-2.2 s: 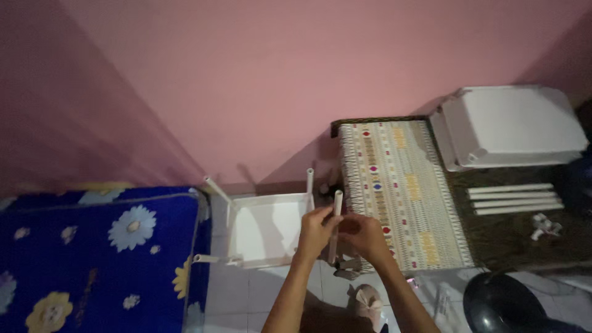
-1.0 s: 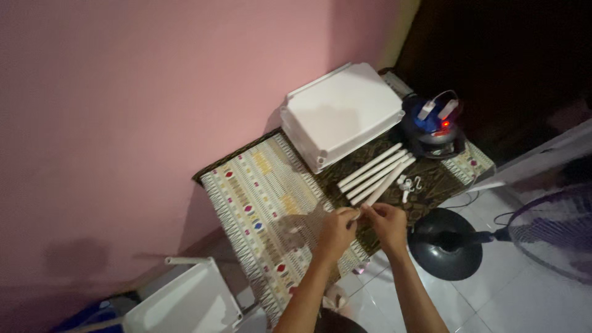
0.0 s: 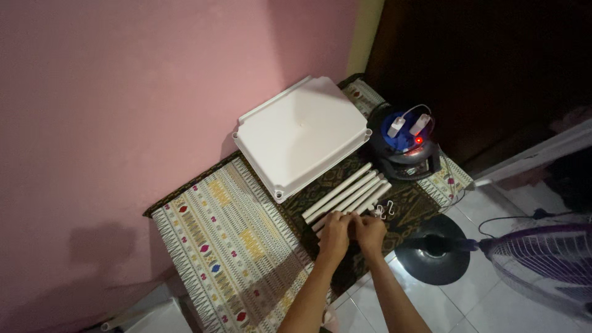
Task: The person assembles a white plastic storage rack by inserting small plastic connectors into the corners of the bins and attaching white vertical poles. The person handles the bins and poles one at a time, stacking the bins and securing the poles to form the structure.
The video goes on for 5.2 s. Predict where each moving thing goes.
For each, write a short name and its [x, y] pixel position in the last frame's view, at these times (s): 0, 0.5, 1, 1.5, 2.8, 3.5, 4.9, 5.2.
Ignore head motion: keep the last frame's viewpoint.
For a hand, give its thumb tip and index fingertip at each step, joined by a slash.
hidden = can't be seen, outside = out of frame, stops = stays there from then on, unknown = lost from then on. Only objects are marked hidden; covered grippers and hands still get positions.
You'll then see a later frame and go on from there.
white plastic pole: [121, 320] [121, 320] [121, 320] [121, 320] [139, 315] [133, 318] [141, 318] [135, 321]
left hand: [344, 230]/[350, 215] [347, 221]/[350, 214] [336, 228]/[343, 220] [259, 262]/[261, 258] [151, 308]/[153, 294] [142, 312]/[149, 299] [150, 308]/[163, 307] [155, 305]/[160, 297]
right hand: [354, 212]/[358, 219] [354, 211]/[359, 220] [349, 217]/[349, 217] [269, 241]/[271, 237] [140, 309]/[144, 305] [138, 310]/[143, 303] [147, 309]/[151, 303] [134, 317]/[134, 311]

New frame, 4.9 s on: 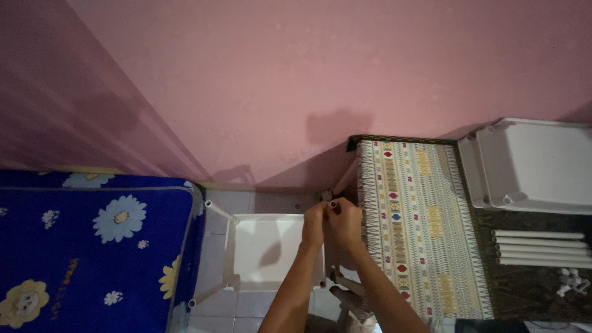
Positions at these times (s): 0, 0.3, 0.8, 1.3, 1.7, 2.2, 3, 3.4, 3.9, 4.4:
white plastic pole: [330, 208] [330, 208] [334, 206] [405, 208] [489, 235] [531, 268] [525, 263] [522, 263] [529, 264] [529, 264]
left hand: [325, 204]/[333, 212] [330, 205]/[333, 203] [331, 205]/[336, 204] [404, 219]/[402, 211] [465, 248]/[470, 242] [498, 277]/[511, 270] [518, 268]/[534, 264] [515, 270]/[530, 265] [496, 262]/[512, 257] [411, 241]/[414, 239]
right hand: [330, 204]/[333, 202] [329, 204]/[329, 199] [339, 200]/[343, 193] [410, 206]/[415, 207] [505, 232]/[508, 233] [535, 268]/[534, 273] [522, 262]/[513, 270] [520, 263]/[513, 271] [506, 254]/[503, 258] [414, 228]/[414, 228]

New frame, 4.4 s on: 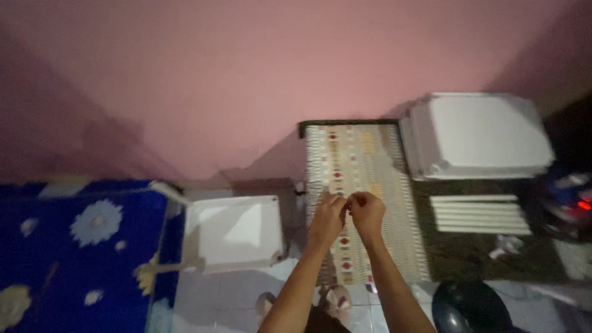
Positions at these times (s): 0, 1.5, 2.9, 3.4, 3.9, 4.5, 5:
white plastic pole: [166, 268] [166, 256] [154, 251] [153, 242] [195, 208] [306, 186] [406, 198]
left hand: [344, 207]/[347, 204] [173, 253]/[170, 243] [171, 244]/[165, 243] [164, 241]/[163, 235] [211, 218]/[207, 212] [295, 203]/[297, 192] [374, 211]/[379, 201]
right hand: [351, 196]/[352, 197] [182, 253]/[183, 245] [173, 249]/[176, 244] [178, 235]/[180, 229] [210, 208]/[217, 203] [301, 197]/[304, 196] [382, 204]/[381, 205]

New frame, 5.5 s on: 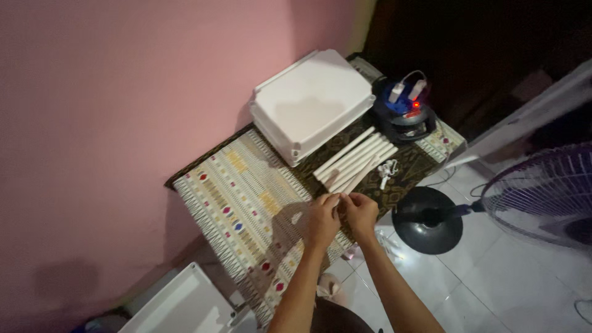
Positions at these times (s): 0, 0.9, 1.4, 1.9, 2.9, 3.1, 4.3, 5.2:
white plastic pole: [353, 183] [371, 176] [369, 174] stops
left hand: [335, 206]/[337, 193] [361, 185]/[366, 176] [366, 178]/[368, 172] [348, 180]/[351, 173] [125, 319]/[118, 315] outside outside outside
right hand: [343, 193]/[344, 197] [370, 176]/[370, 183] [370, 174]/[370, 181] [353, 176]/[353, 179] [134, 302]/[138, 294] [106, 329]/[109, 319] outside outside

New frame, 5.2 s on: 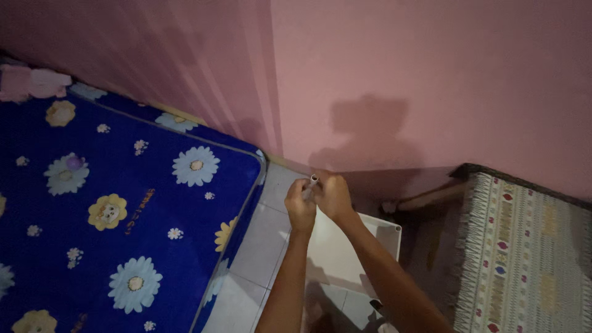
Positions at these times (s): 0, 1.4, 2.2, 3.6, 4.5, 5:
white plastic pole: [310, 187] [534, 252] outside outside outside outside
left hand: [311, 187]/[309, 185] [541, 263]/[534, 249] outside outside [519, 281]/[524, 275] [380, 257]/[382, 252]
right hand: [315, 186]/[316, 182] [499, 260]/[502, 253] outside outside [513, 272]/[512, 269] [383, 252]/[385, 251]

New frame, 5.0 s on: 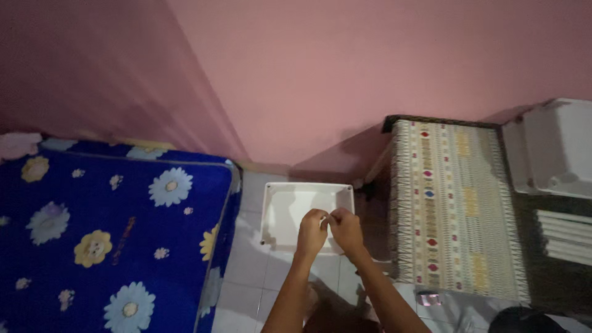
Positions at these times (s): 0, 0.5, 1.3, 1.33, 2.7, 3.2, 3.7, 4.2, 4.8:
white tiered plastic storage rack: [307, 217] [307, 217] [308, 222] [309, 222] [299, 204] [311, 155] [423, 112] [541, 142] [573, 129]
left hand: [327, 221]/[328, 216] [296, 235]/[295, 231] [263, 247]/[258, 247] [264, 248]/[259, 247] [246, 227]/[239, 228] [219, 163]/[212, 179] [293, 89]/[274, 96] [448, 120]/[406, 113] [471, 144]/[430, 108]
right hand: [331, 217]/[333, 216] [316, 234]/[322, 233] [341, 247]/[350, 241] [343, 248]/[352, 243] [358, 219]/[359, 220] [436, 166]/[424, 173] outside outside outside

